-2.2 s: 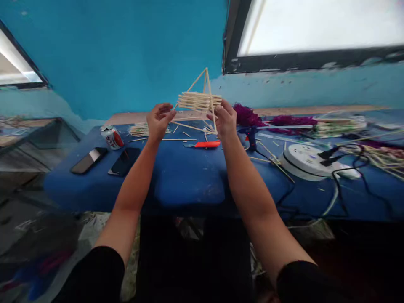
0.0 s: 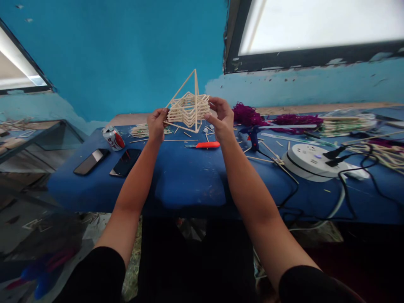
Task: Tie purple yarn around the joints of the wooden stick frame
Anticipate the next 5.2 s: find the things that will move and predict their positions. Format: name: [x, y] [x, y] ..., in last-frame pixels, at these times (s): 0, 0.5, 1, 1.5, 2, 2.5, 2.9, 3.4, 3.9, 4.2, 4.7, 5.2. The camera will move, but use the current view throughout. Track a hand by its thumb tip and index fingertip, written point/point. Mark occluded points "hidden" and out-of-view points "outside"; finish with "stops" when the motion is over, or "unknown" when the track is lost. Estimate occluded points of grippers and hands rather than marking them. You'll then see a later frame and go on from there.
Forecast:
layered wooden stick star: [189, 109] [188, 111] [189, 111] [188, 111] [190, 111] [196, 105] [199, 103] [199, 102] [200, 99] stops
wooden stick pyramid frame: [187, 104] [184, 105] [183, 105] [182, 105] [182, 107] [182, 109] [181, 109] [179, 108] [179, 105] [178, 105] [178, 107] [177, 108]
right hand: [203, 118]/[209, 101] [198, 123]/[207, 102] [201, 123]/[210, 101] [198, 126]/[209, 103] [196, 126]/[206, 104] [200, 122]/[213, 101] [203, 120]/[218, 99] [201, 120]/[218, 99] [201, 123]/[217, 102] stops

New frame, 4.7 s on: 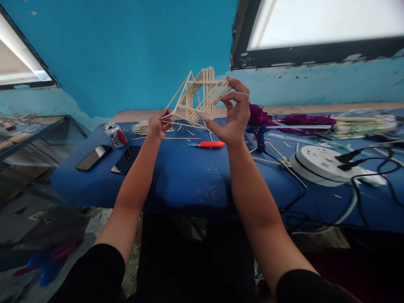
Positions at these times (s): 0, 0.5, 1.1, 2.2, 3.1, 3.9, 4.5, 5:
layered wooden stick star: [204, 95] [204, 94] [224, 85] [238, 81] [228, 98] [229, 106] [226, 117] [167, 184]
wooden stick pyramid frame: [182, 104] [180, 105] [176, 136] [188, 151] [195, 151] stops
left hand: [166, 108]/[168, 112] [166, 108]/[169, 113] [158, 137]/[158, 138] [177, 176]/[174, 165] [176, 172]/[177, 168] [175, 175]/[173, 176] [167, 202]/[163, 190] [154, 192]/[150, 184]
right hand: [204, 123]/[221, 101] [204, 123]/[221, 102] [246, 95]/[255, 90] [262, 99]/[244, 99] [256, 112]/[239, 108] [258, 120]/[238, 114] [237, 149]/[250, 129] [167, 208]/[192, 190]

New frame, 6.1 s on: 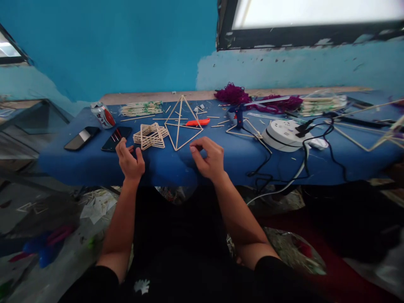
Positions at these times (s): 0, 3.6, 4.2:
purple yarn strand: hidden [223, 26] [204, 37]
left hand: [138, 149]/[126, 138] [231, 31]/[232, 20] [210, 21]/[205, 33]
right hand: [190, 148]/[189, 149] outside/[222, 4] [232, 59]/[235, 52]

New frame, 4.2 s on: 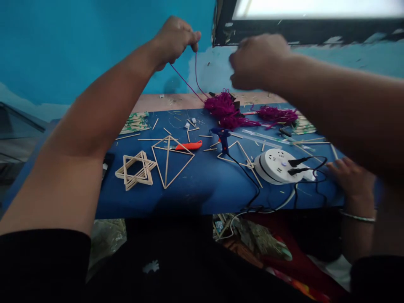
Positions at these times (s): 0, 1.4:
orange utility knife: [186, 146] [228, 87]
purple yarn strand: [194, 56] [191, 37]
left hand: [202, 35]/[196, 51] [198, 18]/[185, 38]
right hand: [229, 84]/[233, 71] [224, 90]/[239, 100]

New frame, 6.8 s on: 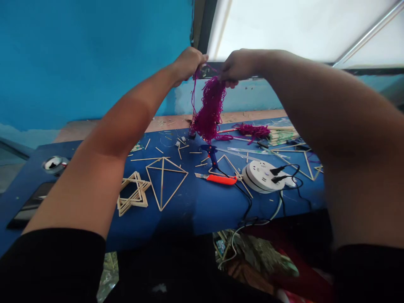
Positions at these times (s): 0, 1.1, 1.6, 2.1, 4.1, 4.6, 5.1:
orange utility knife: [218, 178] [218, 178] [206, 177] [209, 131] [206, 179] [214, 182] [214, 182]
large tangled purple yarn bundle: [210, 109] [201, 132] stops
purple yarn strand: [194, 84] [171, 115] [183, 109] [176, 109] [137, 119] [167, 274] [151, 259]
left hand: [209, 57]/[202, 64] [191, 103]/[206, 103] [191, 98]/[200, 99] [187, 94]/[192, 96] [80, 58]/[165, 95] [165, 263]/[165, 283] [152, 262]/[164, 255]
right hand: [219, 80]/[223, 86] [222, 116]/[232, 116] [215, 183]/[211, 182] [211, 143]/[212, 139] [205, 183]/[206, 173] [172, 266]/[164, 262] [151, 269]/[150, 235]

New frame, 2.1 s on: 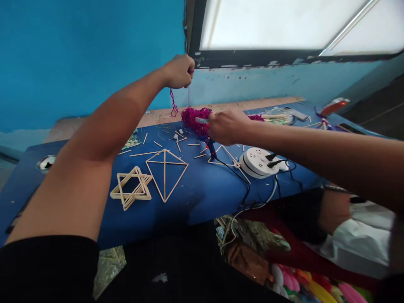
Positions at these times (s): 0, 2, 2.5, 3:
orange utility knife: [207, 121] [206, 169] [214, 171] [214, 171]
purple yarn strand: [173, 100] [142, 106] [177, 259] [160, 247]
left hand: [183, 84]/[189, 86] [84, 32]/[170, 80] [174, 249]/[175, 267] [162, 249]/[171, 243]
right hand: [211, 133]/[211, 129] [206, 173]/[206, 163] [182, 251]/[173, 249] [161, 257]/[157, 226]

